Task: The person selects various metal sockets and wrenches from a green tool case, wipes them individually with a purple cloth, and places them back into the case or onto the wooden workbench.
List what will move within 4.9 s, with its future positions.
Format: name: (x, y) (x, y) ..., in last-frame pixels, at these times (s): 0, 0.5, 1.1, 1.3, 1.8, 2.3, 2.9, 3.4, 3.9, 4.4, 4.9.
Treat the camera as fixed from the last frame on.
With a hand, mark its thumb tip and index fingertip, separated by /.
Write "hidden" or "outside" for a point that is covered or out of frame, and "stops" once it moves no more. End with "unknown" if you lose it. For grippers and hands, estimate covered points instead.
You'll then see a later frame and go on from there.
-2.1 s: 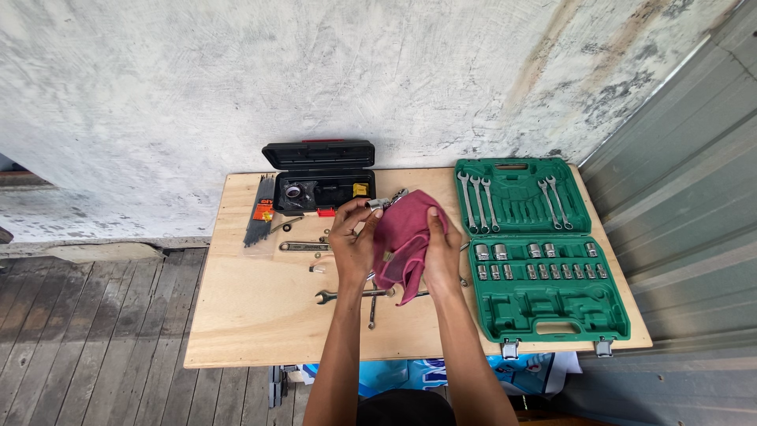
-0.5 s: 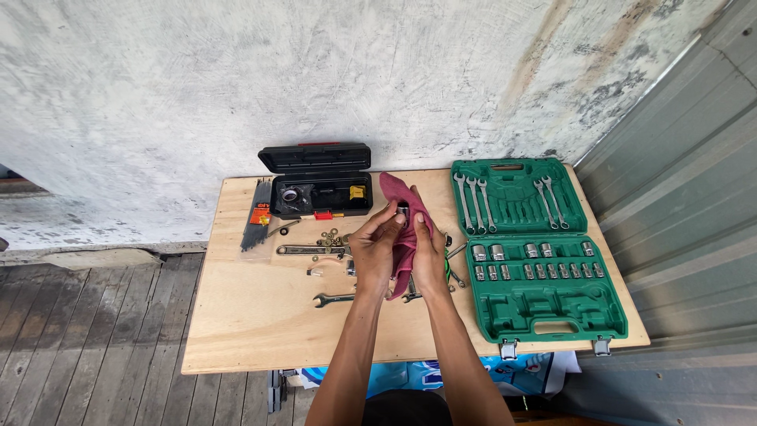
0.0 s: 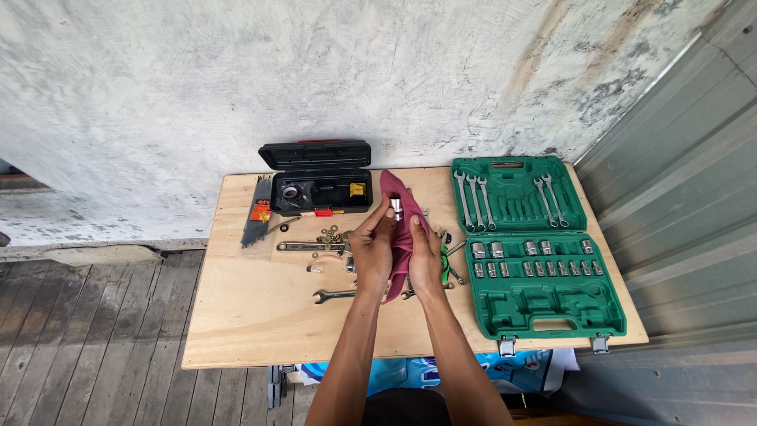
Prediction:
purple cloth: (401, 232) (404, 233) (399, 226) (403, 227) (397, 229) (394, 235) (392, 235) (372, 239) (297, 270) (268, 287) (259, 300)
short chrome socket: (395, 208) (401, 210) (397, 211) (402, 213) (391, 205) (382, 204) (387, 208) (365, 218) (272, 239) (219, 288) (219, 286)
left hand: (393, 215)/(387, 197) (401, 218)/(394, 198) (399, 220)/(392, 201) (401, 221)/(395, 202) (390, 215)/(384, 197) (389, 214)/(373, 192) (393, 219)/(378, 194) (373, 227)/(364, 209) (276, 246)/(283, 249) (214, 295)/(229, 290) (211, 281)/(228, 288)
right hand: (416, 219)/(401, 214) (423, 218)/(405, 212) (417, 216)/(402, 205) (416, 211)/(411, 192) (411, 217)/(396, 208) (406, 222)/(396, 205) (409, 214)/(393, 211) (384, 213)/(367, 211) (301, 246)/(289, 253) (259, 271)/(261, 272) (243, 291)/(235, 278)

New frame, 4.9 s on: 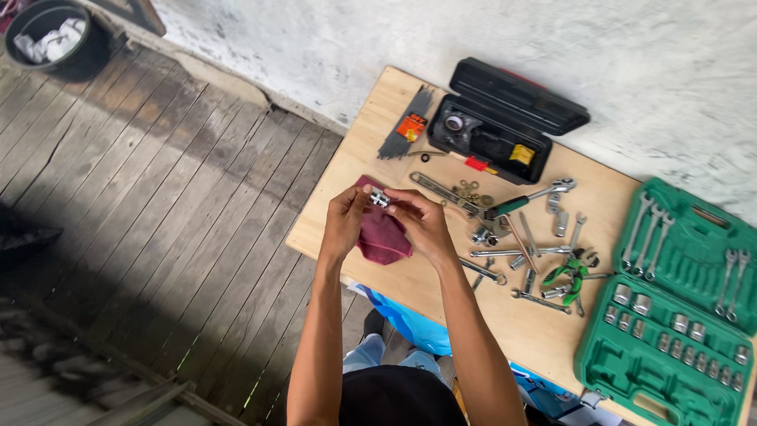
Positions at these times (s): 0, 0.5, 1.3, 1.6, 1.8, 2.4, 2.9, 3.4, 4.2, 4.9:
short chrome socket: (378, 199) (518, 210) (724, 321) (728, 341) (732, 341) (718, 332) (711, 333) stops
long chrome socket: (529, 282) (529, 282) (529, 282) (529, 282) (529, 282) (529, 282) (529, 282) (529, 282) (540, 270) (537, 251)
left hand: (369, 187)/(377, 200) (517, 197)/(521, 203) (720, 339)/(736, 313) (725, 355)/(743, 334) (727, 352)/(745, 334) (700, 338)/(722, 325) (696, 335)/(714, 313) (618, 268)/(628, 255) (532, 262)/(532, 259) (530, 263)/(527, 243)
right hand: (392, 211)/(388, 193) (520, 223)/(522, 215) (720, 341)/(724, 330) (720, 363)/(725, 347) (719, 365)/(733, 348) (709, 357)/(723, 339) (697, 347)/(714, 333) (660, 293)/(667, 278) (532, 280)/(539, 281) (535, 264)/(536, 255)

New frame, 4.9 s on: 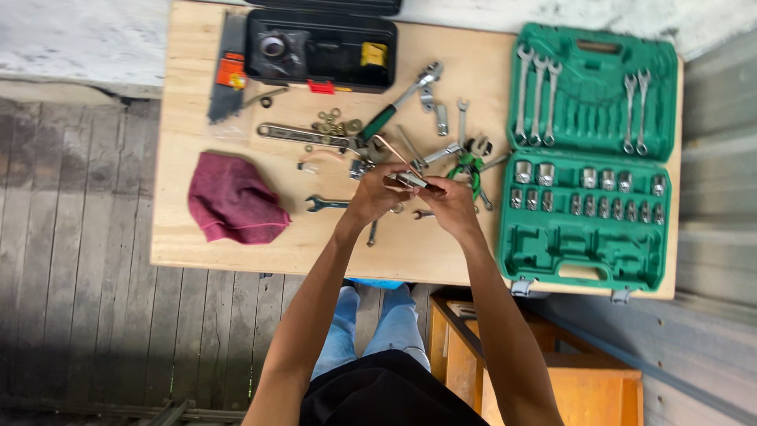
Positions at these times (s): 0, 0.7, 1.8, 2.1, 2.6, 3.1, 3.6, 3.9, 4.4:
purple cloth: (234, 199) (234, 199) (227, 172) (318, 169) (486, 163) (503, 142) (474, 178) (508, 170) (473, 164)
long chrome socket: (412, 180) (187, 211) (215, 187) (245, 160) (400, 149) (491, 180) (482, 158) (510, 169) (471, 148)
left hand: (411, 195)/(406, 172) (207, 217)/(195, 220) (252, 185)/(244, 194) (300, 151)/(307, 157) (392, 137)/(411, 115) (469, 192)/(483, 152) (476, 165)/(464, 120) (483, 181)/(488, 143) (467, 158)/(459, 117)
right hand: (418, 192)/(419, 181) (239, 197)/(238, 178) (226, 220)/(236, 191) (335, 163)/(328, 148) (543, 174)/(522, 132) (512, 160)/(485, 139) (499, 181)/(479, 147) (518, 177)/(499, 145) (497, 173)/(476, 137)

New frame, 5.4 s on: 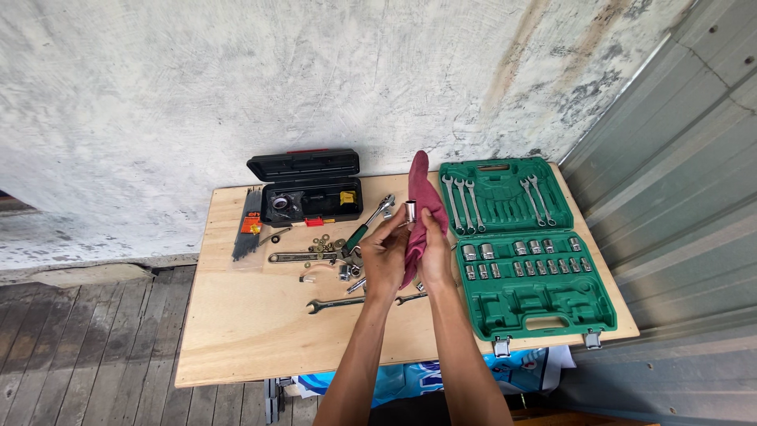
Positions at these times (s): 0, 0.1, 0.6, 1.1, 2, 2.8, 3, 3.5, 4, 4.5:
purple cloth: (422, 213) (411, 224) (413, 208) (398, 218) (401, 223) (353, 257) (336, 247) (289, 309) (272, 303) (271, 300)
long chrome socket: (410, 213) (393, 206) (401, 209) (393, 205) (390, 210) (322, 217) (324, 242) (227, 284) (213, 315) (255, 278)
left hand: (410, 229)/(406, 205) (397, 219)/(386, 198) (398, 226)/(395, 206) (395, 221)/(388, 200) (392, 223)/(383, 203) (327, 230)/(315, 210) (328, 255)/(320, 235) (228, 288)/(215, 278) (211, 322)/(199, 305) (256, 284)/(242, 259)
right hand: (429, 213)/(415, 204) (417, 223)/(403, 213) (416, 212)/(400, 207) (412, 222)/(398, 209) (409, 217)/(392, 209) (359, 242)/(349, 236) (339, 235)/(330, 234) (290, 280)/(290, 280) (252, 309)/(250, 287) (262, 297)/(240, 258)

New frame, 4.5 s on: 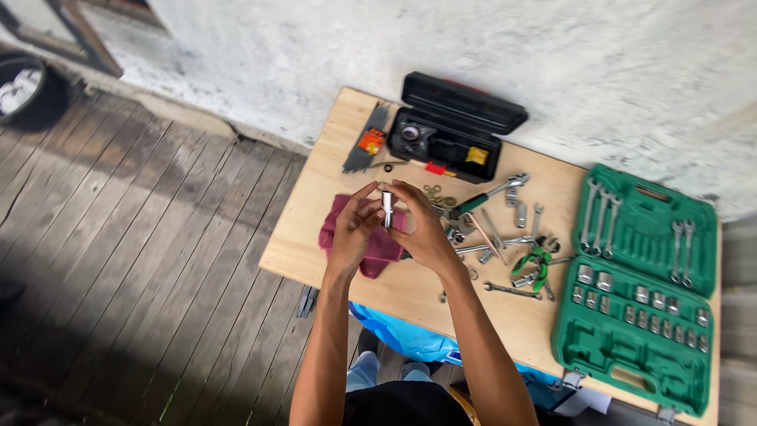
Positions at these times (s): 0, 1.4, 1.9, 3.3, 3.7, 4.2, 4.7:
long chrome socket: (387, 209) (698, 277) (689, 292) (598, 322) (611, 326) (600, 325) (564, 310)
left hand: (382, 215)/(377, 183) (683, 303)/(698, 257) (679, 312)/(697, 278) (594, 339)/(606, 311) (610, 341)/(621, 312) (594, 345)/(608, 316) (559, 326)/(571, 300)
right hand: (388, 231)/(387, 185) (682, 300)/(716, 276) (680, 312)/(702, 290) (593, 328)/(600, 325) (607, 331)/(612, 323) (597, 334)/(596, 325) (560, 316)/(565, 311)

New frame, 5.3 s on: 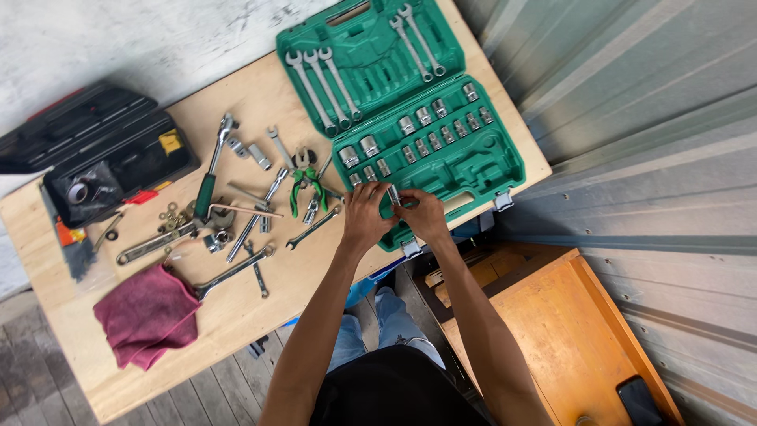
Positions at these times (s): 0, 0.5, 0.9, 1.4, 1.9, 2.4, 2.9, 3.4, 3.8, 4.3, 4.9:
long chrome socket: (394, 196) (443, 178) (444, 177) (442, 174) (445, 174) (489, 158) (498, 155) (502, 161) (499, 154) (477, 167) (459, 164)
left hand: (393, 219)/(387, 186) (446, 193)/(435, 165) (451, 194)/(437, 166) (447, 189)/(435, 163) (449, 193)/(438, 163) (475, 166)/(474, 162) (489, 150)/(491, 139) (482, 162)/(497, 146) (481, 155)/(492, 135) (465, 175)/(466, 168) (448, 169)/(448, 158)
right hand: (395, 207)/(400, 195) (456, 189)/(452, 177) (462, 187)/(452, 178) (451, 186)/(450, 177) (450, 185)/(453, 176) (500, 161)/(503, 149) (504, 169)/(510, 158) (507, 171)/(516, 163) (504, 167)/(513, 154) (486, 163)/(485, 149) (470, 169)/(472, 156)

